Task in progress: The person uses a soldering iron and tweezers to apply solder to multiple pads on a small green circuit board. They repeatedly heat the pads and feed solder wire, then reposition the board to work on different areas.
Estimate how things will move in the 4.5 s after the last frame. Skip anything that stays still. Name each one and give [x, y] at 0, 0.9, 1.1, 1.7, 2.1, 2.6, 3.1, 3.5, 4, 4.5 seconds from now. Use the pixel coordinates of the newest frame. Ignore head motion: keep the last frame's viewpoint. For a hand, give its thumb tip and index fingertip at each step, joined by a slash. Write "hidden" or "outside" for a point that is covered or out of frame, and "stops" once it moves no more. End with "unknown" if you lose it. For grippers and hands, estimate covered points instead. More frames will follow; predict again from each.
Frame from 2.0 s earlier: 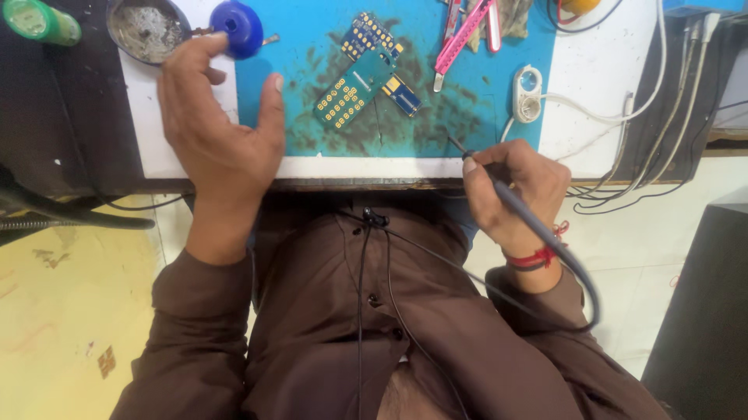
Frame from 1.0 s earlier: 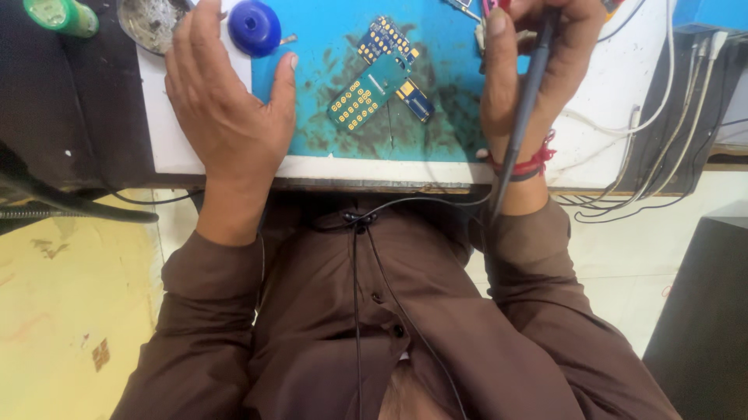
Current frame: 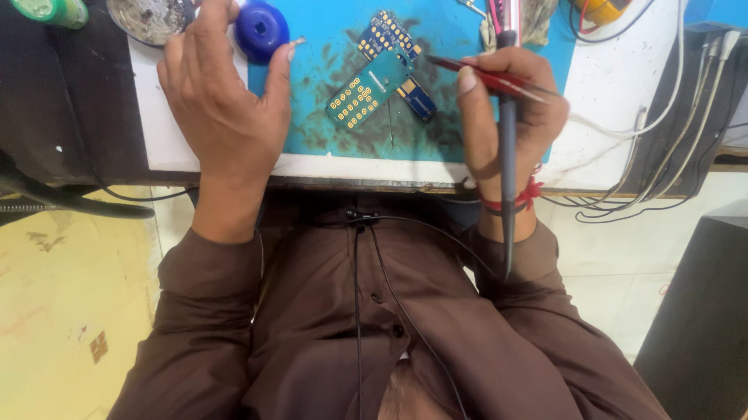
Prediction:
grey soldering iron: [508, 128] [470, 148] [474, 147] [421, 137] [411, 132] [399, 139] [479, 118] [470, 129] [445, 153] [451, 163]
red tweezers: [491, 79] [455, 116] [458, 114] [399, 95] [391, 92] [390, 110] [434, 63] [444, 81] [365, 99] [303, 64]
round cup of solder residue: [150, 14] [143, 20] [221, 46] [319, 87] [320, 89] [323, 93] [275, 64] [226, 31] [212, 32] [212, 32]
left hand: [288, 51]/[229, 3] [188, 54]/outside [268, 79]/[191, 8] [353, 107]/[296, 56] [346, 113]/[301, 56] [342, 111]/[304, 58] [309, 83]/[237, 18] [307, 90]/[238, 16] [363, 98]/[363, 78] [344, 69]/[324, 56]
right hand: [468, 72]/[478, 62] [431, 117]/[441, 100] [436, 115]/[451, 101] [384, 95]/[392, 79] [373, 89]/[378, 74] [359, 101]/[361, 96] [437, 69]/[442, 44] [427, 84]/[445, 54] [400, 124]/[422, 80] [421, 130]/[433, 116]

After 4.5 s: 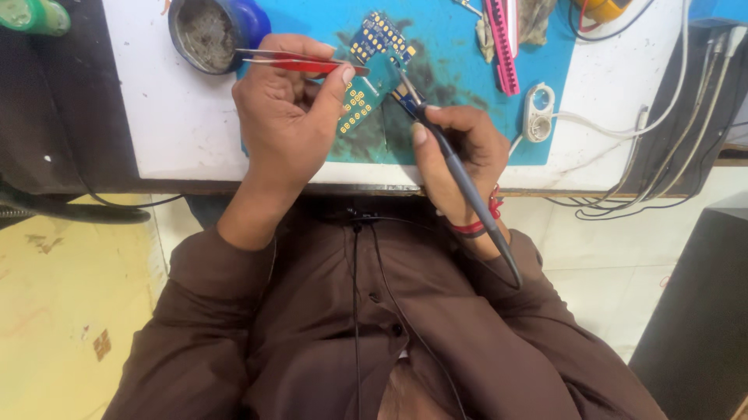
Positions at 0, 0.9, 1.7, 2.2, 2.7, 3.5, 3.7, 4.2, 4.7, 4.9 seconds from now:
grey soldering iron: [453, 163] [438, 166] [447, 164] [452, 166] [439, 166] [434, 161] [442, 166] stops
red tweezers: [304, 63] [310, 66] [360, 148] [357, 171] [333, 138] [332, 143] [336, 138] [344, 142] [334, 140] [334, 139]
left hand: [346, 68]/[326, 55] [350, 71]/[327, 56] [364, 117]/[370, 109] [362, 132]/[371, 122] [352, 112]/[352, 103] [355, 118]/[350, 110] [359, 113]/[354, 106] [363, 116]/[361, 108] [359, 114]/[354, 109] [358, 117]/[352, 110]
right hand: [423, 129]/[436, 115] [395, 133]/[408, 119] [408, 128]/[421, 116] [408, 126]/[424, 115] [397, 130]/[410, 117] [392, 131]/[404, 112] [401, 131]/[413, 120] [405, 134]/[417, 124] stops

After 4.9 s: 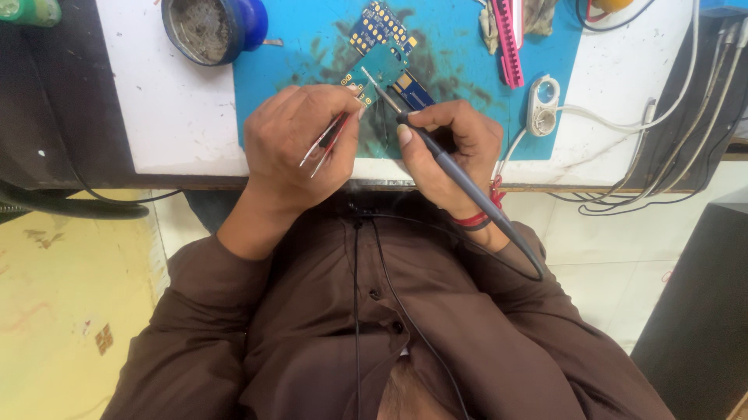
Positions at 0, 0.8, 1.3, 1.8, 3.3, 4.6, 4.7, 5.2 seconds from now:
red tweezers: [331, 135] [324, 125] stops

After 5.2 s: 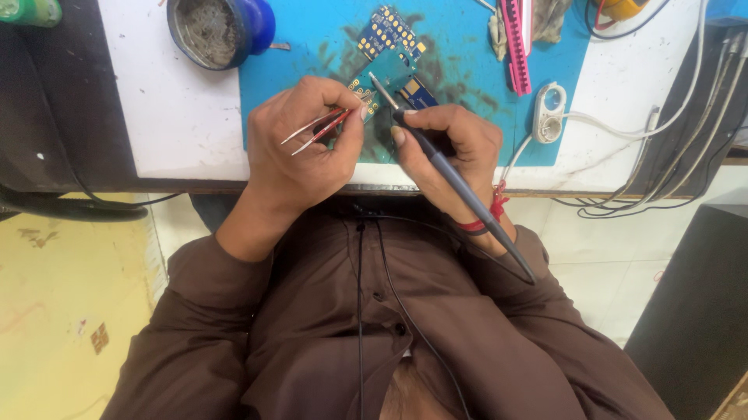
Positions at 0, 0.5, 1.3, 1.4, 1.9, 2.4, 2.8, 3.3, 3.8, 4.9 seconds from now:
red tweezers: [327, 124] [327, 125] [329, 125] [328, 126] [321, 107] [322, 109] [317, 109] [297, 62] [270, 26] [270, 26]
blue round bottle: [261, 26] [261, 26] [261, 26] [261, 26] [261, 26] [261, 26] [261, 26] [225, 1] [216, 9] [216, 9]
left hand: [358, 107]/[346, 102] [359, 108]/[347, 103] [359, 109]/[347, 104] [359, 109]/[346, 103] [356, 89]/[341, 84] [356, 91]/[343, 84] [345, 88]/[337, 81] [286, 49]/[301, 44] [352, 116]/[333, 83] [362, 120]/[338, 93]

